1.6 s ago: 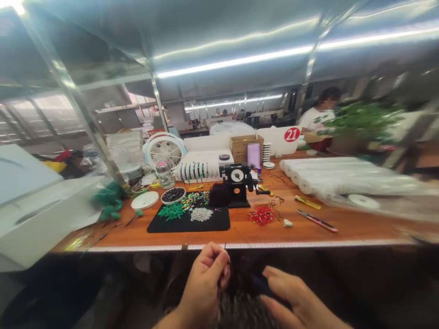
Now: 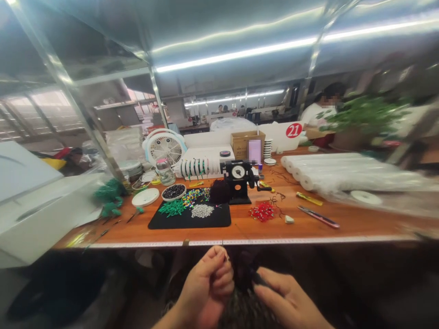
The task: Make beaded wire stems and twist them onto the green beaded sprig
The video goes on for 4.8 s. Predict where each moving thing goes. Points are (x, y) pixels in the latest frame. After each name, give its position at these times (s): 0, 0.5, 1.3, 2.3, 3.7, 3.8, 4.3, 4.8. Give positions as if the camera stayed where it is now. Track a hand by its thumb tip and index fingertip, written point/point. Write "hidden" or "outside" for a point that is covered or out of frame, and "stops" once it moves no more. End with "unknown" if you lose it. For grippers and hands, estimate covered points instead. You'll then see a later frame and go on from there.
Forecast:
blue-handled pliers: (252, 277) (259, 280) (265, 276) (352, 192) (364, 201) stops
pink-handled snips: (319, 217) (319, 217) (319, 217) (319, 217) (293, 209) (293, 208) (303, 207) (315, 198)
black-handled needle tool: (224, 256) (227, 258) hidden (255, 233) (275, 213) (276, 212) (281, 209) (283, 199)
left hand: (226, 252)/(220, 264) (227, 255)/(222, 267) (236, 252)/(231, 262) (263, 226)/(256, 230) unknown
right hand: (255, 285)/(266, 305) (260, 288)/(277, 307) (266, 286)/(271, 305) (333, 198)/(340, 200) (298, 204)/(295, 227) (299, 203)/(296, 225) (310, 202)/(304, 223) (316, 200)/(312, 204)

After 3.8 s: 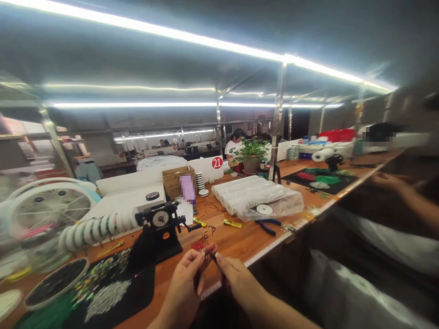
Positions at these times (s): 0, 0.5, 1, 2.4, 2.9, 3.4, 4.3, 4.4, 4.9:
pink-handled snips: (215, 260) (224, 254) (239, 233) (242, 235) stops
yellow lighter: (233, 223) (233, 223) (233, 223) (253, 310) (248, 304) (245, 304) (247, 305) stops
black-handled needle tool: (198, 275) (205, 266) (209, 249) outside (239, 322) (238, 314) (239, 316) (239, 316) (240, 320)
left hand: (209, 254)/(202, 266) (214, 245)/(208, 258) (213, 233)/(211, 235) (241, 309)/(247, 321) unknown
right hand: (218, 252)/(223, 279) (227, 247)/(230, 271) (240, 236)/(240, 239) (253, 289)/(246, 318) (242, 284)/(237, 303) (239, 285)/(237, 295) (248, 285)/(241, 311) (248, 284)/(242, 311) (248, 287)/(242, 315)

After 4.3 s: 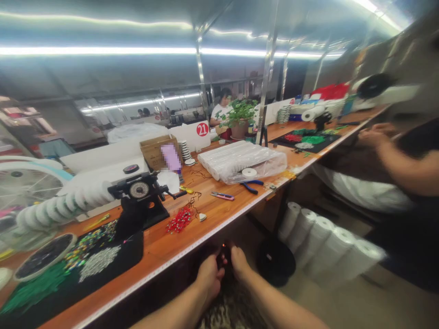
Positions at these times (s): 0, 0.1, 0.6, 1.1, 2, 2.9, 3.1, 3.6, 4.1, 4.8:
yellow lighter: (227, 251) (227, 251) (228, 253) (263, 244) (217, 198) stops
black-handled needle tool: (220, 260) (220, 260) (221, 263) (231, 272) hidden outside outside outside (125, 261) (109, 277)
green beaded wire sprig: hidden hidden hidden hidden hidden hidden (155, 316) (162, 296) (170, 295) outside
left hand: (221, 244)/(221, 251) (221, 245)/(221, 251) (222, 247)/(223, 253) (238, 258)/(234, 265) (187, 269)/(182, 282) (141, 319)/(141, 327) (147, 319)/(154, 312) (154, 324)/(159, 312) (127, 261)/(135, 260) outside
right hand: (228, 237)/(223, 256) (229, 237)/(223, 256) (228, 239)/(223, 258) (270, 238)/(254, 245) (196, 213)/(191, 222) (153, 324)/outside (158, 312)/(167, 321) (170, 292)/(174, 295) (167, 300)/(174, 304) outside

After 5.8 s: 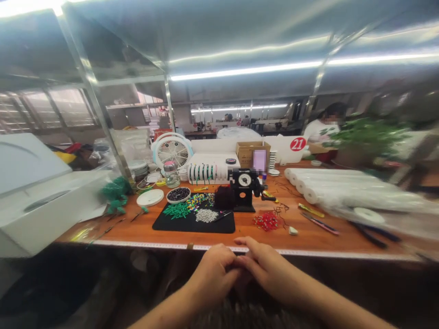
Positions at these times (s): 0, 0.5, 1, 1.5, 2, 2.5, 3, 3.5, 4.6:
green beaded wire sprig: (247, 254) (235, 242) (239, 242) (239, 242) (228, 257) (235, 256) (242, 248) (246, 235) (248, 235)
left hand: (243, 269)/(243, 278) (234, 270)/(234, 285) (232, 288)/(238, 294) (234, 296)/(240, 295) (242, 275)/(242, 282) (233, 265)/(231, 268) (232, 277)/(224, 278) (235, 276)/(231, 274) (240, 272)/(239, 281)
right hand: (241, 258)/(233, 244) (231, 231)/(231, 230) (232, 230)/(232, 229) (235, 229)/(237, 233) (230, 257)/(233, 262) (261, 231)/(253, 248) (239, 233)/(253, 250) (245, 222)/(254, 238) (248, 220)/(256, 234)

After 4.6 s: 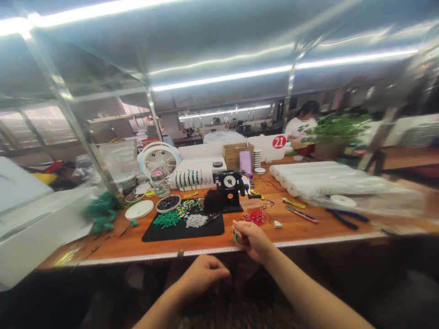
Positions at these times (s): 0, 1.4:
green beaded wire sprig: (235, 237) (232, 245)
left hand: (230, 274)/(230, 284) (235, 265)/(228, 270)
right hand: (233, 222)/(243, 235) (223, 236)/(236, 249)

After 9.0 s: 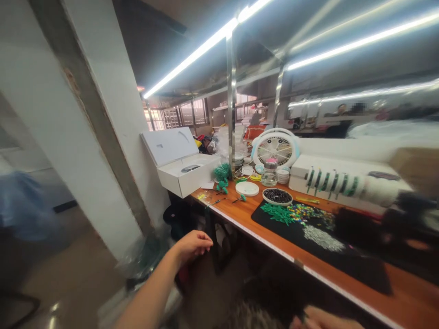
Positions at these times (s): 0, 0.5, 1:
green beaded wire sprig: (304, 317) (264, 274) (278, 308)
left hand: (213, 246)/(208, 245) (254, 281)/(268, 317) (285, 287)/(281, 310)

